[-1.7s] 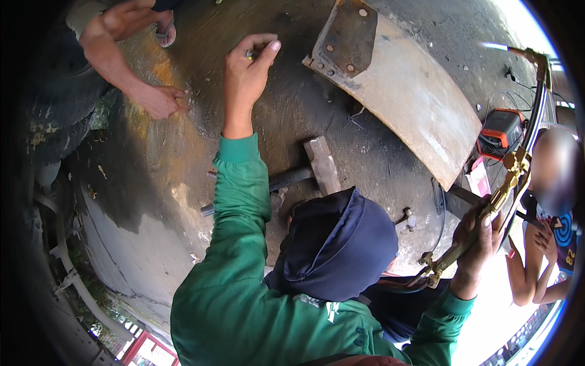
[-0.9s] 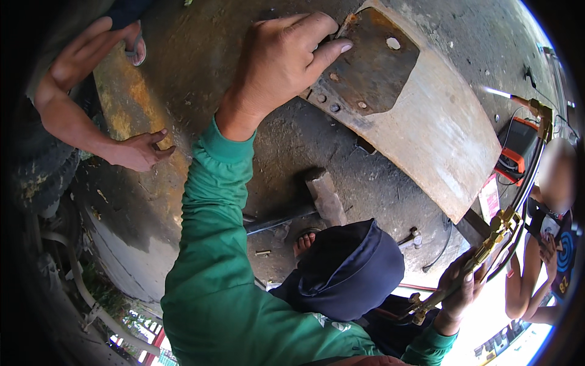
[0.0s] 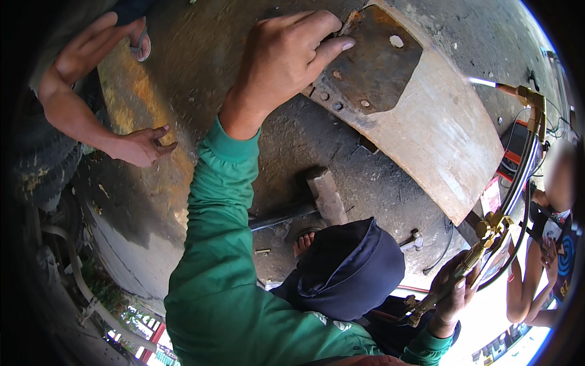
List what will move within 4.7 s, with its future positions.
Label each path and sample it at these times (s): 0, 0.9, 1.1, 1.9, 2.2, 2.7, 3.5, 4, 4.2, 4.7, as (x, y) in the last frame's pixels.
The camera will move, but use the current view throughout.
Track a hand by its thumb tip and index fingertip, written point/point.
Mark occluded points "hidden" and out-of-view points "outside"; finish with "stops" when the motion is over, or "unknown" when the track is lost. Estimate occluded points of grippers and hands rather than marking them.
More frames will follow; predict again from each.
brass gas cutting torch: (494, 227) (402, 225) (402, 217) (398, 220) (400, 218) (396, 209) stops
small pink lighter: hidden hidden (343, 240) hidden hidden (359, 228) (364, 235) stops
left hand: (350, 44)/(330, 34) (396, 238)/(399, 221) (384, 211)/(396, 205) (398, 232)/(395, 225) (387, 217)/(397, 216) (367, 198)/(391, 194) (372, 202)/(394, 198) stops
right hand: (461, 280)/(462, 251) (419, 255)/(398, 248) (418, 244)/(393, 245) (415, 237)/(391, 238) (415, 237)/(391, 239) unknown

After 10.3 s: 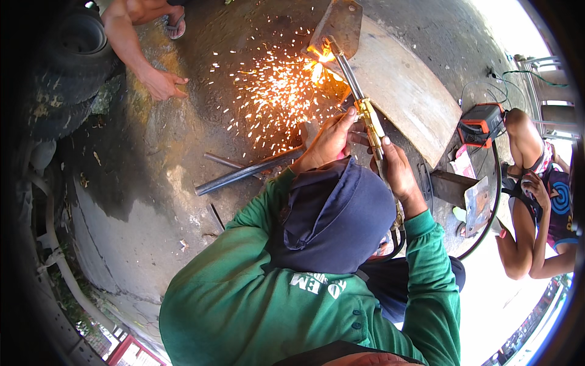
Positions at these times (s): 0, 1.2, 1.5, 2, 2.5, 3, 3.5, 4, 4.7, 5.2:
brass gas cutting torch: (371, 119) (373, 118) (374, 116) (377, 115) (377, 111) (376, 117) (361, 128) (372, 113) stops
left hand: (351, 106)/(367, 115) (353, 106)/(369, 115) (354, 106)/(369, 113) (357, 104)/(372, 110) (356, 101)/(372, 108) (351, 104)/(370, 112) (344, 118)/(367, 122) (354, 106)/(370, 111) stops
right hand: (385, 135)/(368, 156) (388, 135)/(371, 153) (391, 133)/(373, 153) (395, 129)/(378, 152) (396, 125)/(381, 150) (393, 132)/(381, 154) (372, 158)/(384, 161) (392, 132)/(376, 147) stops

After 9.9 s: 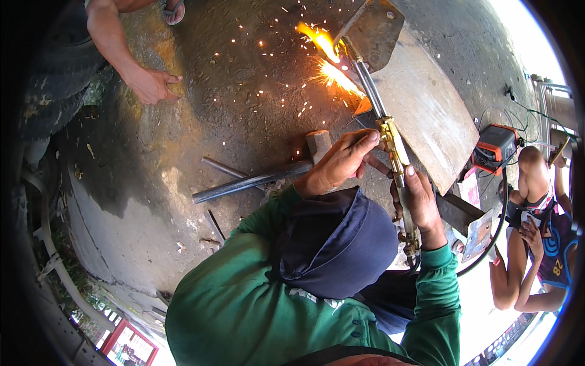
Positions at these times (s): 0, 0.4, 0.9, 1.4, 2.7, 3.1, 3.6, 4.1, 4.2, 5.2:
brass gas cutting torch: (390, 140) (390, 139) (391, 139) (391, 139) (393, 139) (394, 140) (395, 139) (393, 140) (393, 140) (397, 171)
left hand: (374, 132)/(388, 140) (373, 130)/(387, 144) (375, 130)/(388, 142) (375, 129)/(389, 139) (376, 131)/(391, 140) (377, 131)/(393, 142) (378, 131)/(393, 141) (375, 131)/(391, 136) (374, 131)/(391, 137) (347, 179)/(338, 188)
right hand: (410, 164)/(391, 177) (410, 163)/(391, 177) (410, 161)/(392, 176) (410, 161)/(389, 174) (414, 160)/(390, 176) (414, 162)/(392, 178) (415, 160)/(394, 177) (413, 161)/(394, 175) (412, 161)/(394, 175) (394, 221)/(400, 205)

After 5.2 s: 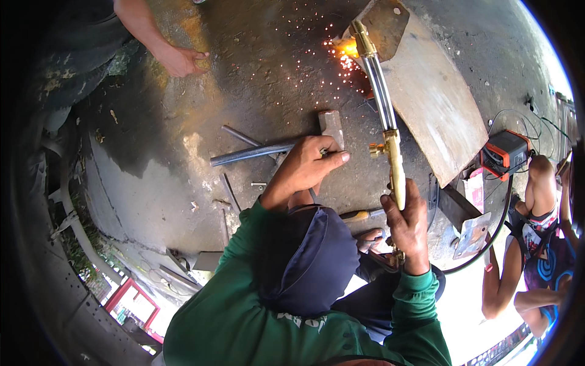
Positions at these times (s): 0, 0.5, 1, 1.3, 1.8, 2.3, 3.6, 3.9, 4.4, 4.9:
brass gas cutting torch: (393, 154) (359, 178) (350, 176) (350, 158) (365, 150) (372, 137) stops
small pink lighter: hidden hidden (301, 193) (315, 191) (335, 188) (351, 186) (342, 189) (336, 187) stops
left hand: (346, 154)/(337, 162) (312, 177)/(310, 174) (325, 188)/(328, 185) (308, 135)/(308, 143) (354, 123)/(353, 126) (373, 137)/(367, 135) (371, 145)/(364, 137) (359, 140)/(358, 133) (357, 143)/(356, 133) (357, 146)/(357, 133)
right hand: (384, 198)/(393, 186) (362, 223)/(370, 209) (352, 221)/(359, 203) (341, 206)/(356, 187) (364, 187)/(371, 180) (372, 171)/(375, 168) (368, 167)/(368, 172) stops

